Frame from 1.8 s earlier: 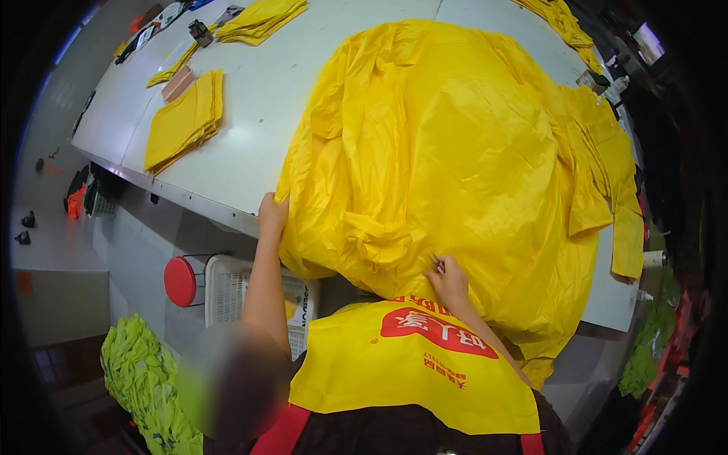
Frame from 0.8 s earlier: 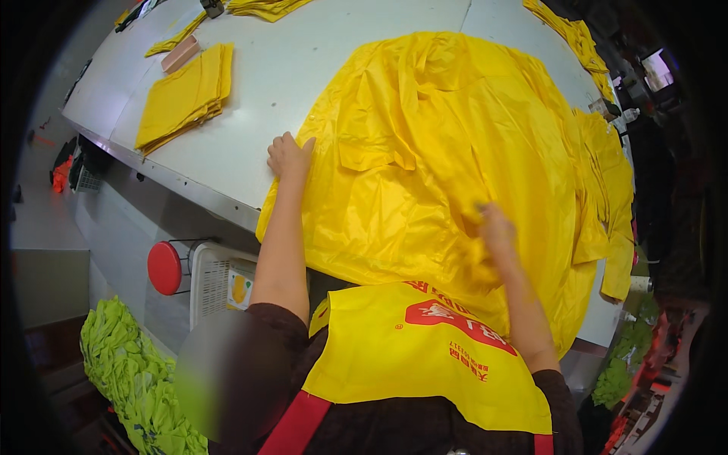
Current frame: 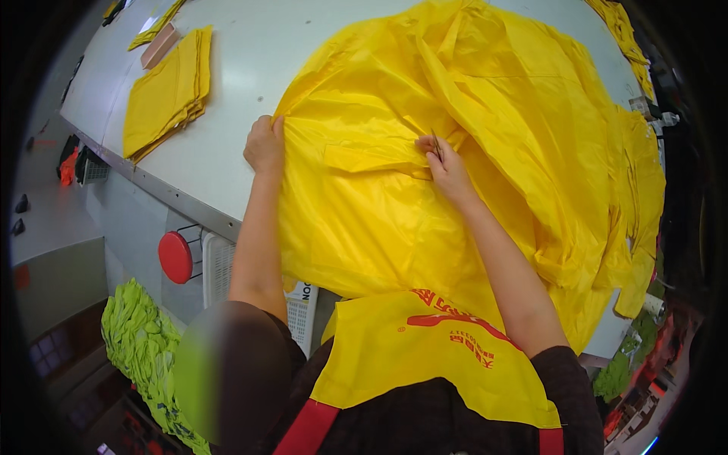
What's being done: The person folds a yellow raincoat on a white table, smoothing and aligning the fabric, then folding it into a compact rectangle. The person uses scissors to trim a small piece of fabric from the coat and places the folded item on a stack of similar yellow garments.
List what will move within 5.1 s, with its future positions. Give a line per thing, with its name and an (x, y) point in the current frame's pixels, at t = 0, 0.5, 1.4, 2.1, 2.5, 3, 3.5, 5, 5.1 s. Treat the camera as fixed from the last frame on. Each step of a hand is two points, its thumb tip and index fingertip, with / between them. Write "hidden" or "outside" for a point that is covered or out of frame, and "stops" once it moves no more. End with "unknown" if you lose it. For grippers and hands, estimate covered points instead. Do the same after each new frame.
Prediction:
yellow raincoat: (455, 154) (442, 156) (451, 159) (457, 155) (462, 156) (464, 161) (462, 178) (512, 263) (506, 261)
small thread snips: (437, 147) (410, 228) (443, 164) (442, 170) (447, 169) (433, 177) hidden (513, 300) (507, 299)
left hand: (280, 120)/(271, 123) (319, 167)/(328, 150) (341, 122)/(331, 136) (418, 183)/(418, 174) (424, 179)/(421, 173) (422, 173)/(416, 171) (290, 255)/(287, 255) (413, 286)/(426, 262) (423, 298)/(434, 269)
right hand: (428, 157)/(422, 142) (424, 226)/(419, 213) (437, 171)/(443, 170) (434, 182)/(440, 184) (442, 181)/(445, 186) (435, 189)/(446, 186) (523, 248)/(528, 245) (493, 305)/(488, 307) (486, 306)/(483, 307)

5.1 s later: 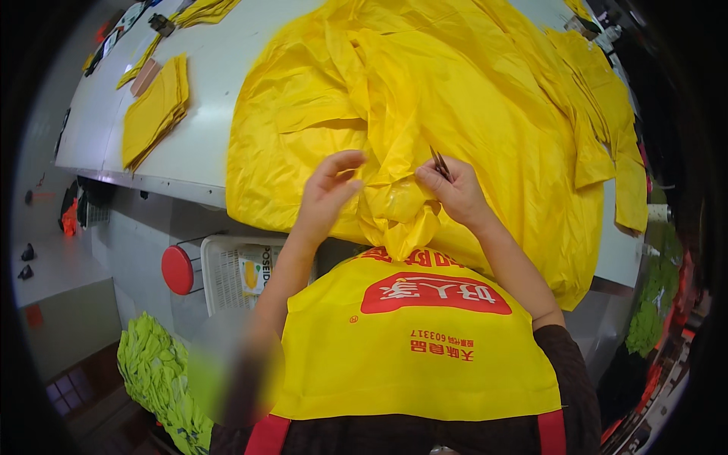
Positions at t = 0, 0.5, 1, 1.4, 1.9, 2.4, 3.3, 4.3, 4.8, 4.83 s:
yellow raincoat: (419, 125) (410, 127) (377, 105) (371, 103) (410, 111) stops
small thread snips: (440, 165) (436, 153) (436, 168) (477, 115) (452, 149) (456, 134) (476, 153) (457, 138) (474, 139) (475, 140)
left hand: (357, 186)/(360, 157) (377, 176)/(390, 181) (408, 189)/(408, 187) (408, 155)/(411, 160) (369, 126)/(389, 132) (386, 163)/(385, 153) (387, 174)/(380, 170) (344, 133)/(353, 135) (382, 186)/(372, 147) (384, 187)/(373, 146)
right hand: (417, 174)/(421, 184) (415, 163)/(414, 175) (416, 174)/(425, 175) (453, 121)/(449, 133) (426, 163)/(424, 156) (437, 146)/(434, 153) (445, 165)/(444, 159) (436, 156)/(435, 158) (449, 161)/(448, 160) (449, 164)/(448, 161)

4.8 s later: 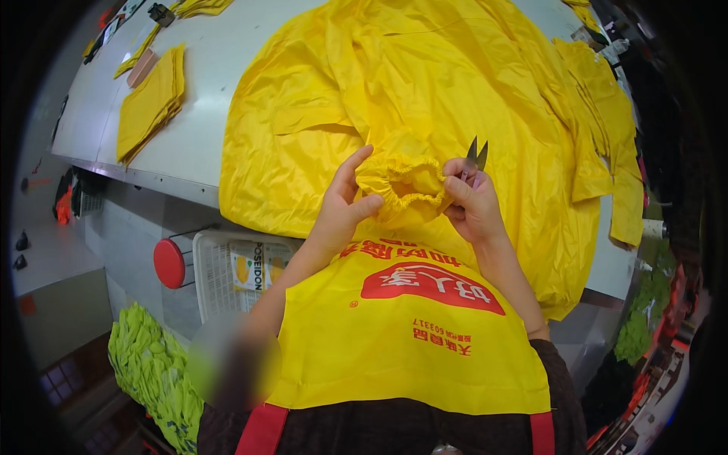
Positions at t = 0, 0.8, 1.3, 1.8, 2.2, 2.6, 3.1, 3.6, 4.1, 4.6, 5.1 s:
yellow raincoat: (409, 125) (421, 124) (416, 125) (382, 123) (366, 125) (368, 127) (339, 133) (364, 140) (387, 146) (452, 148) (474, 146)
small thread snips: (475, 157) (503, 175) (445, 185) (482, 124) (439, 195) (366, 172) (396, 100) (420, 47) (510, 132) (502, 190) (490, 245)
left hand: (379, 199)/(370, 155) (389, 211)/(380, 168) (372, 193)/(366, 155) (380, 200)/(384, 181) (304, 224)/(308, 196) (238, 206)/(237, 206) (245, 204)/(241, 192) (254, 243)/(253, 240) (249, 226)/(247, 221) (298, 186)/(293, 173) (481, 184)/(471, 167)
right hand: (448, 180)/(447, 176) (464, 178)/(464, 177) (412, 204)/(409, 198) (448, 141)/(452, 139) (426, 220)/(410, 207) (373, 197)/(360, 183) (233, 172)/(227, 164) (406, 47)/(406, 55) (502, 131)/(504, 132) (543, 232)/(549, 230) (487, 245)/(484, 239)

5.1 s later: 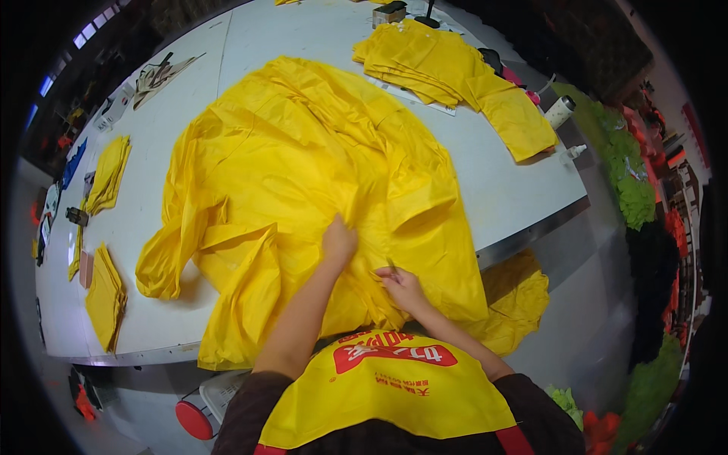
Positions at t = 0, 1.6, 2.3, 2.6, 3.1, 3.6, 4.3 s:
yellow raincoat: (324, 205) (272, 198) (269, 197) (267, 196) (264, 200) (262, 190) (264, 191)
small thread snips: (394, 271) (408, 134) (357, 146) (331, 161) (324, 147) (310, 152) (303, 164)
left hand: (353, 229)/(338, 220) (241, 200)/(239, 190) (298, 187)/(292, 182) (295, 186)/(291, 186) (291, 181)/(295, 183) (284, 156)/(288, 157) (287, 166)/(291, 163)
right hand: (390, 273)/(386, 269) (404, 137)/(404, 131) (356, 153)/(354, 156) (330, 168)/(329, 168) (326, 153)/(333, 150) (313, 148)/(308, 165) (301, 157)/(302, 171)

